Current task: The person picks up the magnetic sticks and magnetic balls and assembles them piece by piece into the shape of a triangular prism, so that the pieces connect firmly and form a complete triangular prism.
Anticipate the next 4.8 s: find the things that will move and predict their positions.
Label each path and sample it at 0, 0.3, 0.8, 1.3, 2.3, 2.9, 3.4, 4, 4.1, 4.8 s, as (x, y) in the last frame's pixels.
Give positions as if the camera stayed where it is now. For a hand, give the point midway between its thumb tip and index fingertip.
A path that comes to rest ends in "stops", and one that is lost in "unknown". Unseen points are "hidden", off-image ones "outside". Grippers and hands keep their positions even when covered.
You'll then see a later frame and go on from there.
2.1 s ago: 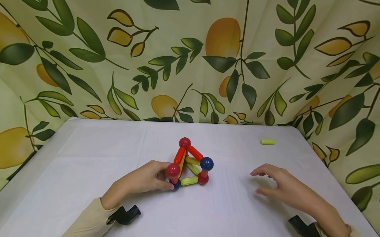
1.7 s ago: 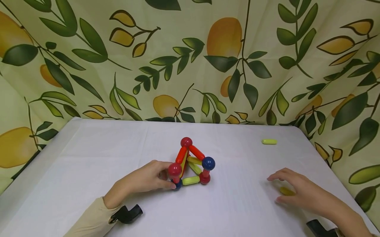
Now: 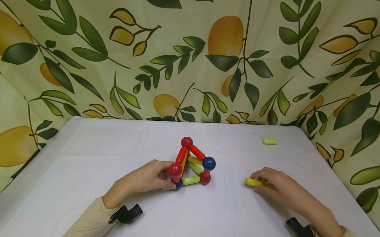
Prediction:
long yellow magnetic stick: (259, 184) (246, 182) (229, 181) (211, 182) (196, 180) (195, 181) (195, 182) (191, 176) stops
left hand: (179, 184) (177, 182) (176, 173) (180, 174) (180, 174) (180, 174) (183, 175) (181, 173) (181, 173) (178, 175)
right hand: (256, 187) (242, 186) (225, 184) (207, 186) (193, 184) (218, 162) (204, 179) (205, 181) (205, 182) (201, 184)

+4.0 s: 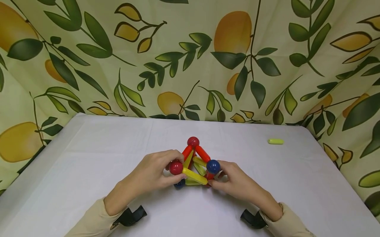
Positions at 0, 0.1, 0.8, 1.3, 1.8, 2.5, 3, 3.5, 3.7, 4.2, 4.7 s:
left hand: (186, 172) (186, 172) (182, 174) (184, 176) (182, 174) (181, 176) (182, 184) stops
right hand: (209, 181) (209, 181) (205, 183) (204, 183) (205, 184) (205, 185) (205, 185) (218, 176) (229, 166) (244, 155) (253, 150)

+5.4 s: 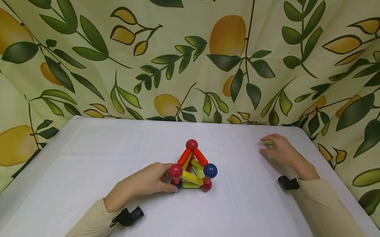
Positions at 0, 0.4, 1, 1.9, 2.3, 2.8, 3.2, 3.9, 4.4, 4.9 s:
short lime-green magnetic stick: (270, 143) (270, 145) (260, 143) (238, 145) (229, 150) (216, 155) (204, 159) (190, 170) stops
right hand: (263, 146) (268, 146) (259, 142) (237, 147) (227, 153) (215, 158) (203, 163) (189, 175) (189, 176) (193, 175)

